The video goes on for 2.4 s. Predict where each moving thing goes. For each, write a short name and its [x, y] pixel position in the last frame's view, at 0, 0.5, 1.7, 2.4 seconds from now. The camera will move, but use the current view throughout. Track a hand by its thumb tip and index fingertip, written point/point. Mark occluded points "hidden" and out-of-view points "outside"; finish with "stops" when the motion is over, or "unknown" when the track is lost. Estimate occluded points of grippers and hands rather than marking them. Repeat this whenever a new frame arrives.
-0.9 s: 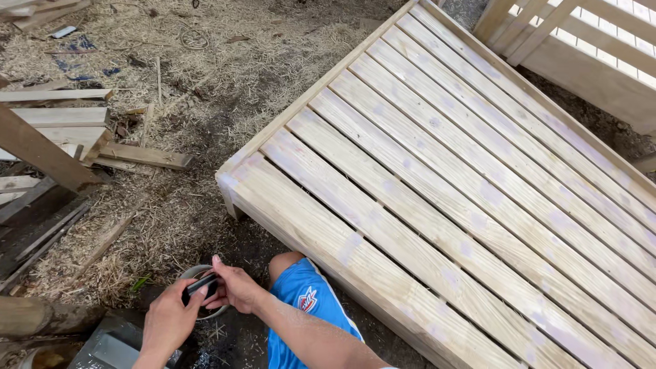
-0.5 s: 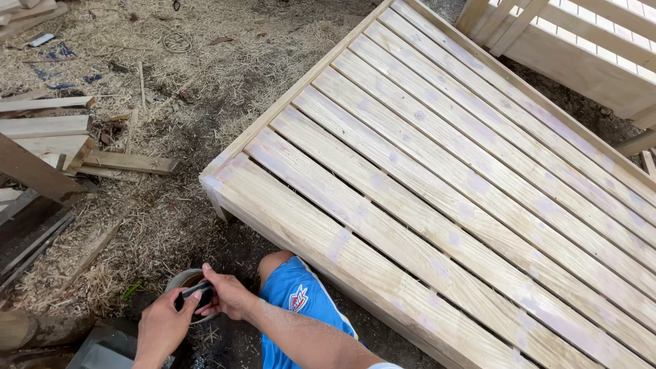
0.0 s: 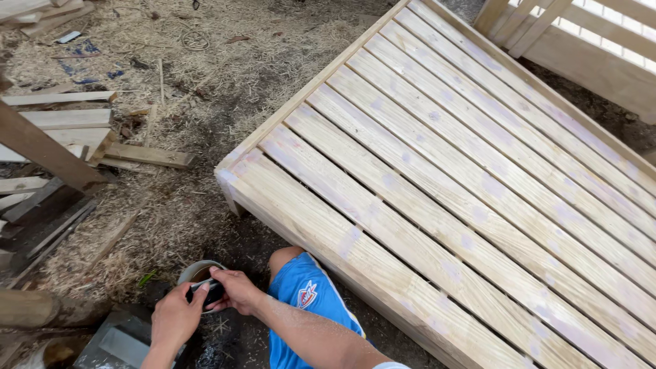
dark metal plane blade: [207, 291] [198, 297] [182, 297] [184, 295]
left hand: [206, 284]/[198, 289] [190, 291]/[184, 293] [151, 281]/[168, 297] [161, 283]/[168, 302]
right hand: [215, 268]/[208, 280] [206, 273]/[197, 286] [189, 305]/[187, 288] [190, 304]/[185, 289]

